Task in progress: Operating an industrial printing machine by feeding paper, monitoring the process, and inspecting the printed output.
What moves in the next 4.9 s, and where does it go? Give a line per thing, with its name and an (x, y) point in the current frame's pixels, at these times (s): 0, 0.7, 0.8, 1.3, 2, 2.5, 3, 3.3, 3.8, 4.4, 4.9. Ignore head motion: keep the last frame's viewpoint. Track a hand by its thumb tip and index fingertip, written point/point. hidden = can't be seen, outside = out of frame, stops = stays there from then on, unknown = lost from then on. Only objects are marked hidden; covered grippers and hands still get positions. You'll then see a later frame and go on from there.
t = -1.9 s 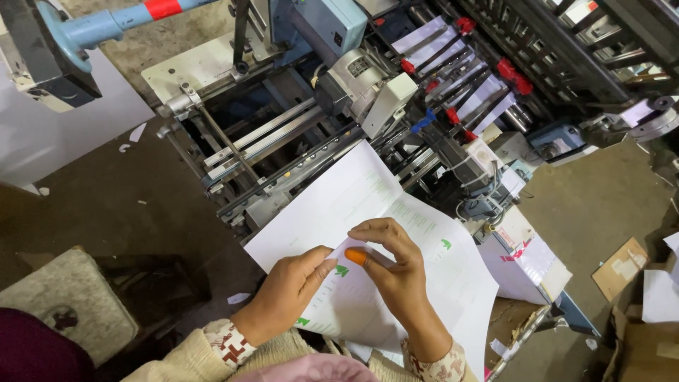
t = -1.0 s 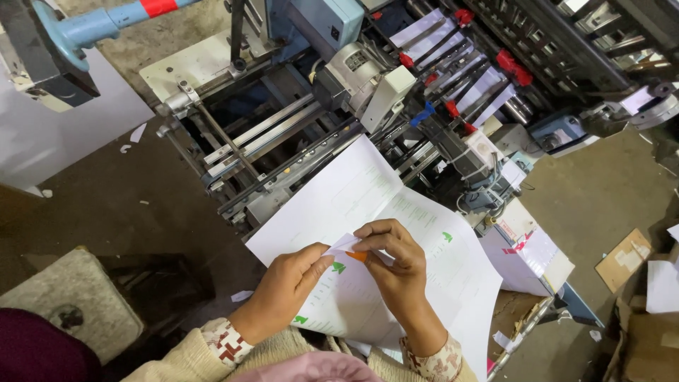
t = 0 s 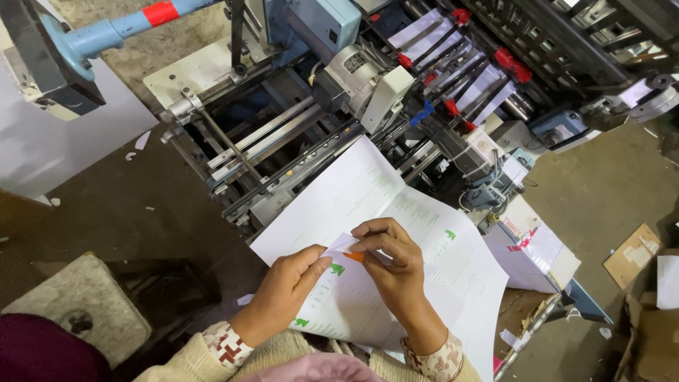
small folded white sheet with green print: (352, 308) (352, 310) (352, 310) (355, 311) (355, 311) (357, 310) (378, 292) (387, 284) (372, 287) (398, 273) (415, 263)
left hand: (329, 261)/(321, 279) (326, 262)/(309, 281) (327, 263)/(311, 281) (330, 263)/(315, 280) (331, 265)/(321, 277) (333, 263)/(324, 278) (331, 263)/(327, 269) (334, 246)/(326, 243) (324, 206)/(331, 217) (365, 247)/(332, 267) (360, 267)/(322, 281)
right hand: (358, 250)/(352, 251) (348, 245)/(347, 244) (347, 245)/(349, 244) (350, 247)/(354, 242) (349, 248)/(350, 239) (352, 248)/(354, 227) (414, 230)/(418, 221) (445, 221)/(455, 217) (458, 231)/(467, 236) (514, 226)/(521, 237) (539, 226)/(542, 246)

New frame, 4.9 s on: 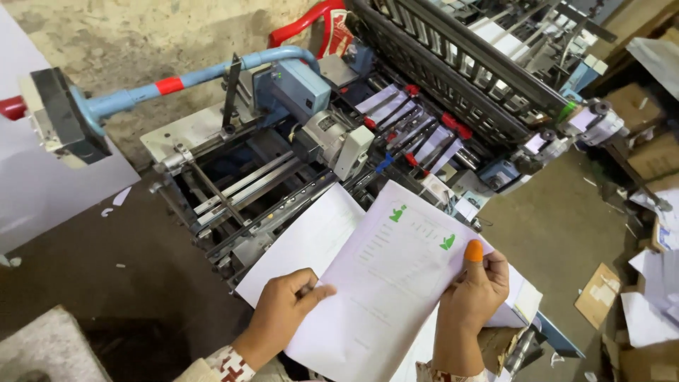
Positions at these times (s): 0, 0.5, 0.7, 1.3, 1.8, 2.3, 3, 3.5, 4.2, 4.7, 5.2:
small folded white sheet with green print: (382, 284) (393, 273) (368, 286) (385, 330) (435, 320) (424, 337) (479, 356) (442, 335) stops
large white sheet with green print: (316, 242) (316, 242) (316, 242) (316, 242) (316, 242) (316, 242) (316, 242) (439, 288) (518, 313) (545, 325) (496, 322)
left hand: (333, 289)/(300, 302) (322, 292)/(295, 305) (348, 247)/(353, 256) (407, 296)/(399, 302) (344, 323)/(326, 335) unknown
right hand: (476, 244)/(481, 260) (489, 255)/(489, 268) (451, 262)/(452, 268) (421, 285)/(413, 283) (539, 295)/(536, 298) (524, 357)/(526, 346) outside outside outside outside (484, 380)/(504, 350)

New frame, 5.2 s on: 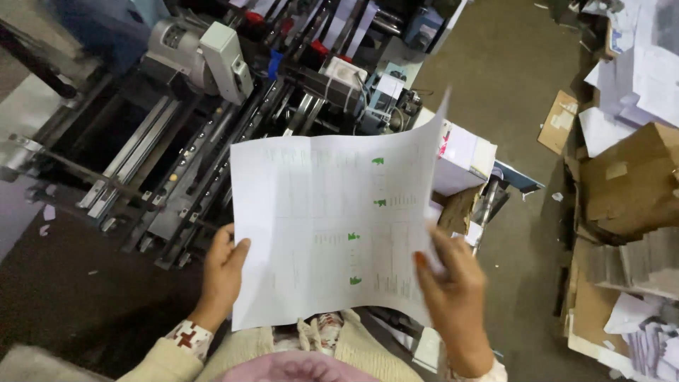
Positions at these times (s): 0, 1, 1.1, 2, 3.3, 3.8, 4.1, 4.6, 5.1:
large white sheet with green print: (334, 225) (297, 215) (297, 215) (299, 214) (295, 206) (294, 210) (294, 211) (292, 213) (289, 218)
left hand: (246, 241)/(244, 229) (245, 252)/(258, 229) (245, 252)/(258, 230) (240, 250)/(254, 234) (244, 217)/(247, 218) (243, 217)/(247, 222) (242, 216)/(246, 224) (239, 217)/(242, 227) (237, 219)/(242, 228)
right hand: (418, 259)/(431, 224) (271, 280)/(259, 247) (272, 281)/(259, 247) (262, 282)/(253, 253) (334, 234)/(347, 224) (329, 232)/(345, 226) (328, 232)/(345, 225) (327, 236)/(347, 223) (325, 237)/(336, 230)

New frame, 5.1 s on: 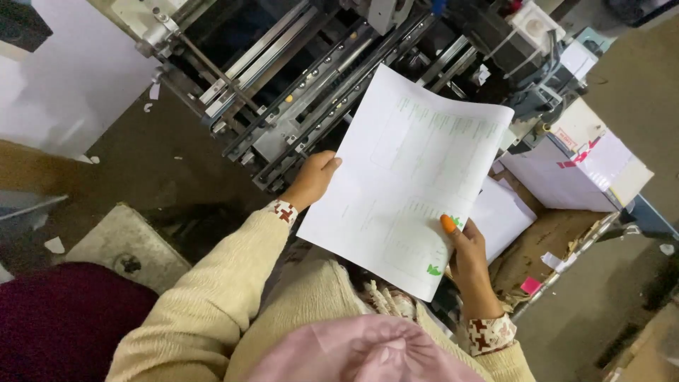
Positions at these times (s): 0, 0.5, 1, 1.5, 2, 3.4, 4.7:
large white sheet with green print: (403, 183) (401, 179) (393, 186) (402, 187) (487, 261) (445, 242) (435, 215)
left hand: (338, 161)/(339, 171) (334, 164)/(333, 168) (324, 180)/(322, 188) (323, 195)/(321, 196) (489, 240)/(520, 218) (435, 189)/(414, 195) (384, 177)/(380, 183)
right hand: (437, 217)/(445, 212) (440, 219)/(446, 217) (472, 211)/(467, 218) (505, 213)/(507, 214) (561, 233)/(543, 255) (612, 241)/(592, 238) (595, 222)/(595, 215)

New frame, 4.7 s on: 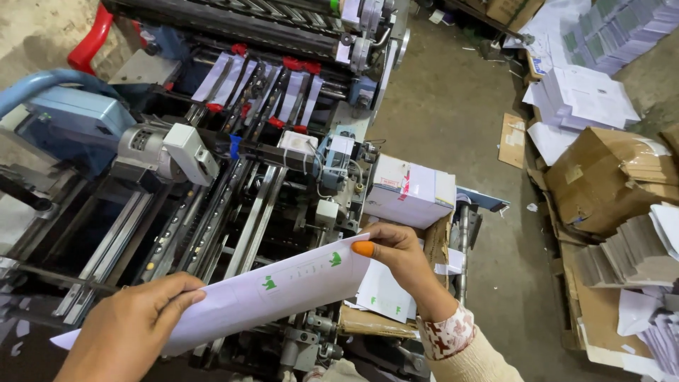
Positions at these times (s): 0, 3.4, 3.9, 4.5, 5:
large white sheet with green print: (249, 300) hidden hidden (268, 236) (268, 236)
left hand: (196, 295)/(203, 300) (107, 288)/(94, 245) (90, 249)/(93, 238) (148, 167)/(146, 165) (182, 126)/(184, 122)

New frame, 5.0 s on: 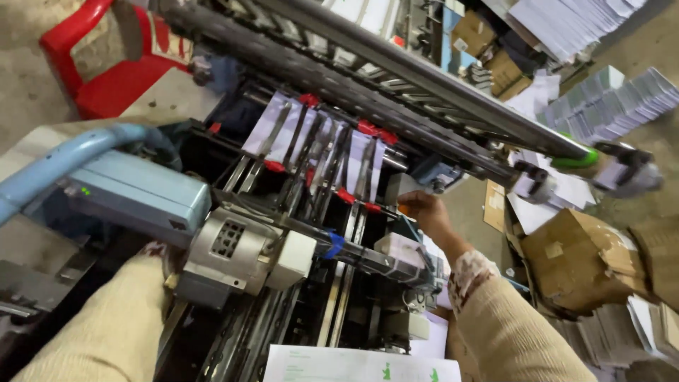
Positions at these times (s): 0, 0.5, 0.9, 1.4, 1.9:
left hand: (218, 185)/(219, 178) (215, 173)/(229, 165) (239, 161)/(240, 156) (240, 160)/(236, 160) (194, 202)/(199, 203)
right hand: (404, 205)/(401, 195) (383, 198)/(385, 188) (385, 196)/(386, 191) (393, 211)/(388, 201) (443, 226)/(438, 212)

